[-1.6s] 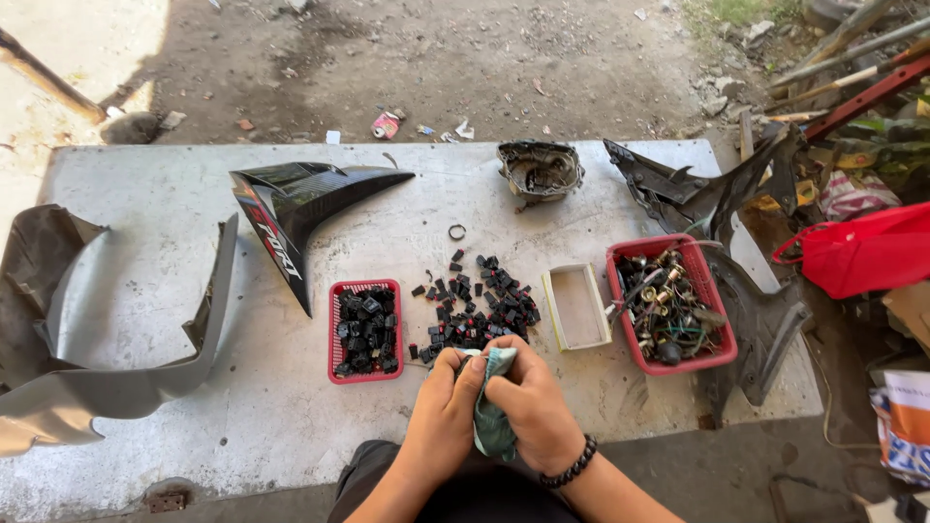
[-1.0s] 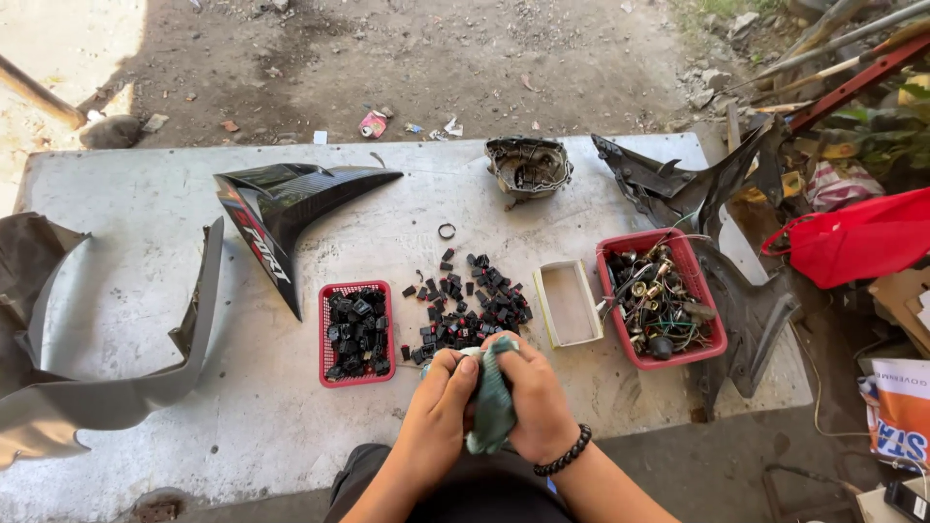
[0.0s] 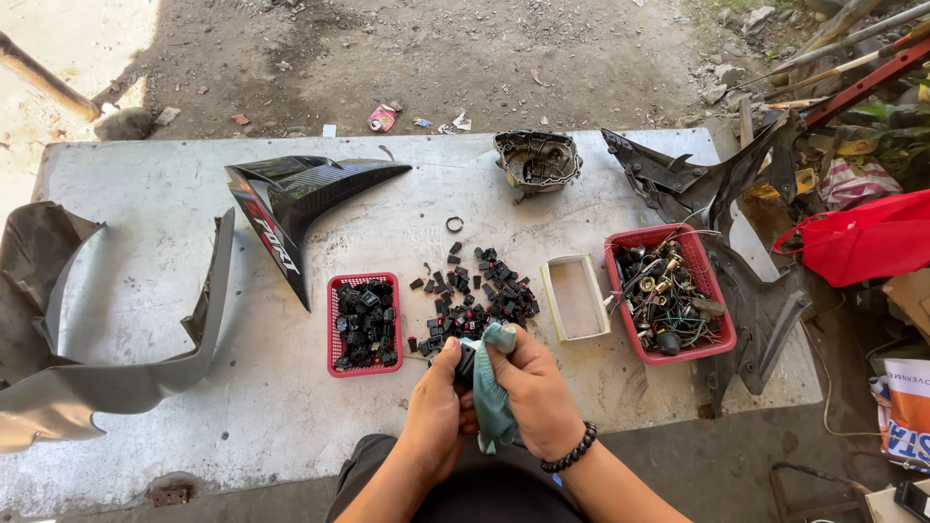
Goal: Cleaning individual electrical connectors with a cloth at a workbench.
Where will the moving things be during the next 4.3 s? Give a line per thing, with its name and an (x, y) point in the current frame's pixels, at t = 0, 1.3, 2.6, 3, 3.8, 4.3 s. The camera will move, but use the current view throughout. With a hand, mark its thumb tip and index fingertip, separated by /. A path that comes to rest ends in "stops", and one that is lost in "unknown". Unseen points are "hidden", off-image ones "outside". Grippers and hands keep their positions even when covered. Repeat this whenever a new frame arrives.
black electrical connector: (465, 366) (460, 401) hidden (457, 361) (467, 369) hidden
left hand: (445, 346)/(480, 371) (458, 382)/(462, 403) (454, 351)/(462, 343) (466, 362)/(463, 348) (448, 349)/(466, 340) (461, 357)/(468, 356)
right hand: (488, 352)/(483, 352) (484, 386)/(490, 389) (478, 382)/(476, 367) (471, 379)/(472, 372) (488, 380)/(478, 363) (492, 381)/(481, 369)

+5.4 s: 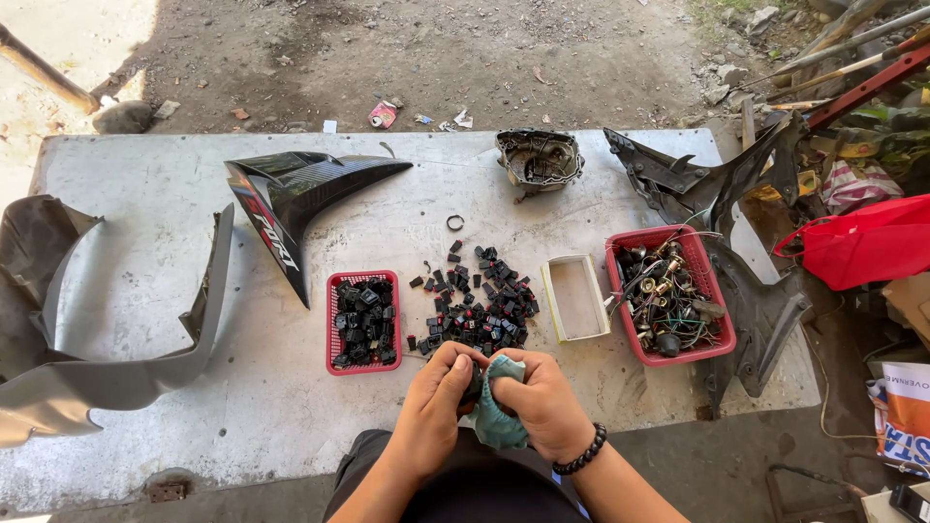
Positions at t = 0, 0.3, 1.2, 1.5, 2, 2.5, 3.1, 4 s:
teal cleaning cloth: (497, 407) (491, 406) (439, 362) (414, 346) (428, 348) (433, 380) (452, 329) (467, 364)
black electrical connector: (474, 384) (469, 383) (412, 356) (369, 331) hidden hidden hidden (448, 334)
left hand: (463, 360)/(486, 369) (460, 365)/(481, 370) (425, 356)/(411, 353) (380, 326)/(369, 334) (413, 330)/(409, 329) (439, 341)/(433, 338) (422, 302)/(428, 299) (433, 318)/(445, 318)
right hand: (497, 386)/(491, 385) (490, 389)/(484, 386) (437, 354)/(431, 352) (381, 328)/(380, 327) (415, 331)/(415, 328) (441, 346)/(441, 336) (452, 311)/(446, 296) (462, 332)/(448, 309)

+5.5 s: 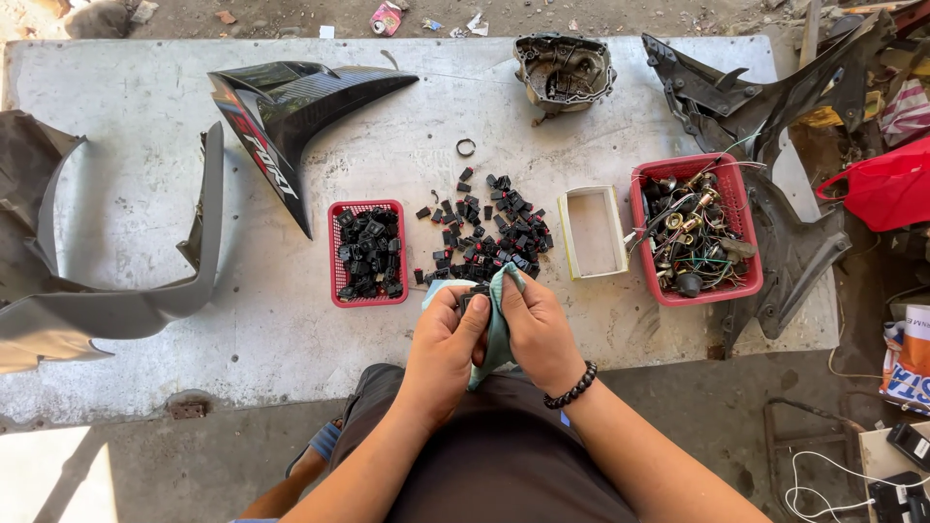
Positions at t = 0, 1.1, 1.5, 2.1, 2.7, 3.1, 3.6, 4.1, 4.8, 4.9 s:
black electrical connector: (474, 298) (468, 294) (476, 300) (488, 309) (483, 315) (488, 305) (478, 298) (467, 318) (471, 305) (474, 304)
left hand: (483, 296)/(490, 300) (481, 306)/(476, 288) (492, 324)/(491, 306) (492, 330)/(490, 318) (493, 329)/(487, 311) (494, 324)/(490, 300) (487, 313)/(478, 292) (493, 324)/(485, 309) stops
right hand: (512, 275)/(493, 309) (519, 280)/(501, 280) (485, 306)/(479, 284) (498, 309)/(487, 285) (502, 284)/(492, 280) (514, 278)/(494, 273) (517, 288)/(494, 272) (498, 298)/(483, 276) (495, 290)/(487, 282) (497, 287)/(487, 282)

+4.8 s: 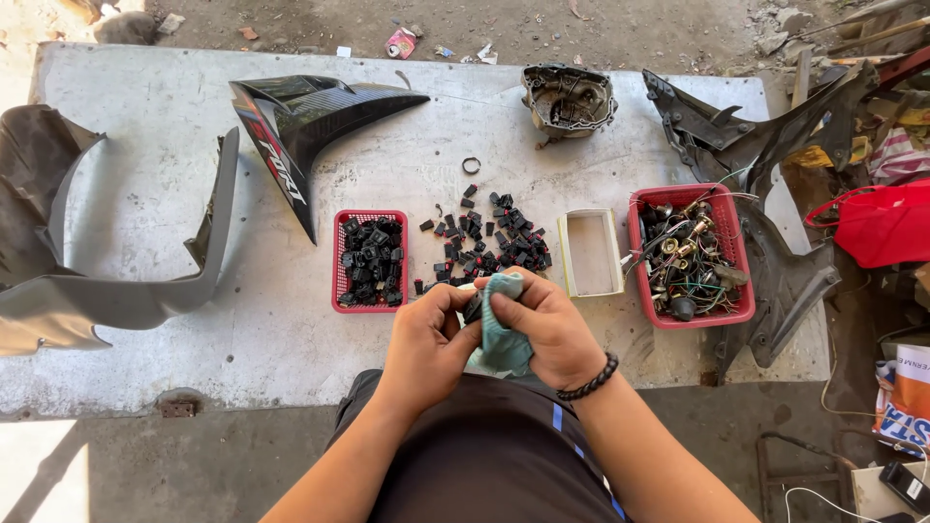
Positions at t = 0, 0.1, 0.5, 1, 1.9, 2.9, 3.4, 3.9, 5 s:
teal cleaning cloth: (501, 328) (504, 329) (503, 335) (514, 324) (501, 327) (499, 315) (489, 330) (499, 309) (475, 311)
left hand: (487, 321)/(482, 308) (491, 326)/(484, 309) (487, 314)/(484, 297) (486, 303)/(490, 281) (492, 315)/(485, 296) (474, 314)/(488, 277) (470, 308)/(479, 279) (453, 297)/(468, 283) (475, 321)/(475, 302)
right hand: (496, 294)/(488, 287) (498, 292)/(488, 287) (508, 281)/(486, 276) (519, 277)/(500, 272) (491, 293)/(486, 297) (503, 312)/(498, 301) (479, 340)/(481, 276) (525, 295)/(527, 293) (481, 315)/(485, 307)

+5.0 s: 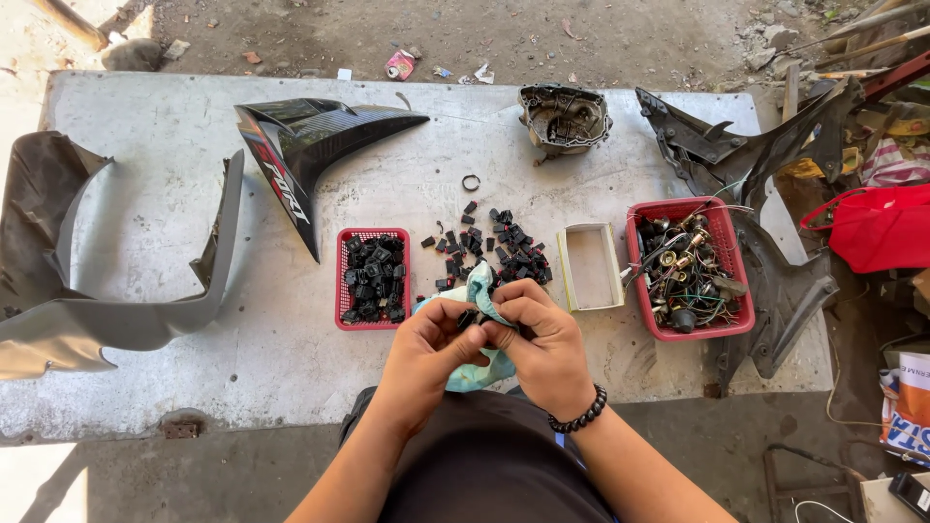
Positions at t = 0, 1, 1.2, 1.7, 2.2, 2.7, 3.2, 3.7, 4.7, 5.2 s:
teal cleaning cloth: (480, 327) (471, 346) (472, 344) (471, 344) (476, 341) (465, 337) (471, 339) (464, 336) (499, 339) (501, 335)
left hand: (480, 337)/(479, 318) (471, 323)/(487, 307) (468, 321)/(490, 306) (465, 317)/(487, 304) (466, 312)/(490, 297) (463, 314)/(488, 302) (466, 315)/(485, 300) (466, 316)/(487, 295) (452, 304)/(477, 319) (446, 300)/(478, 302)
right hand: (486, 331)/(489, 322) (485, 339)/(483, 306) (486, 337)/(506, 331) (486, 340)/(489, 318) (481, 331)/(479, 297) (476, 335)/(492, 326) (477, 334)/(486, 327) (475, 336)/(476, 318) (502, 324)/(506, 275) (517, 300)/(510, 302)

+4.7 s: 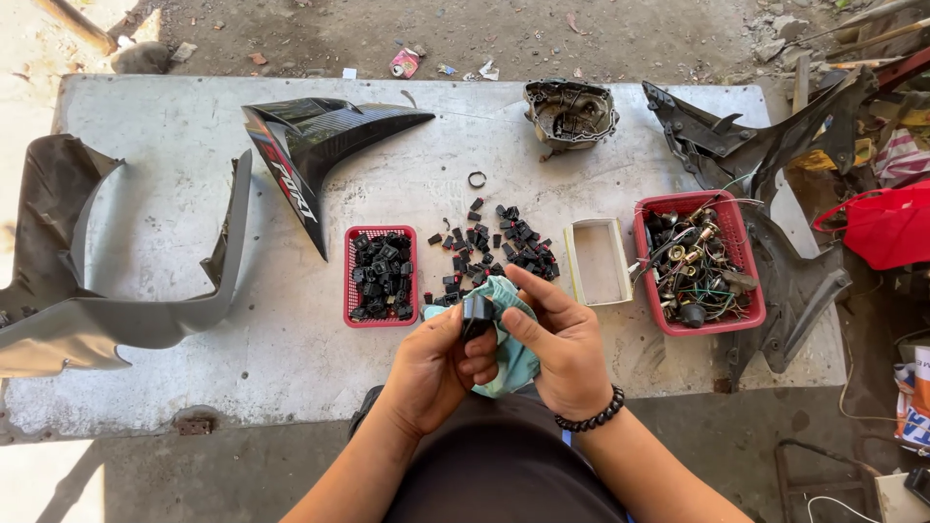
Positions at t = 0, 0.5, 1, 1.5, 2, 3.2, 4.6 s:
teal cleaning cloth: (504, 338) (506, 335) (489, 329) (485, 331) (481, 335) (477, 346) (467, 325)
black electrical connector: (477, 314) (469, 314) (481, 338) (475, 328) (475, 329) (486, 340) (483, 326)
left hand: (456, 304)/(481, 318) (451, 300)/(482, 302) (479, 305)/(500, 311) (488, 318)/(467, 303) (504, 324)/(491, 301) (524, 356)/(499, 322) (491, 349)/(481, 326)
right hand: (507, 324)/(510, 275) (521, 300)/(514, 302) (510, 311)/(504, 305) (497, 310)/(473, 314) (512, 294)/(494, 304) (507, 315)/(483, 298) (507, 315)/(493, 309)

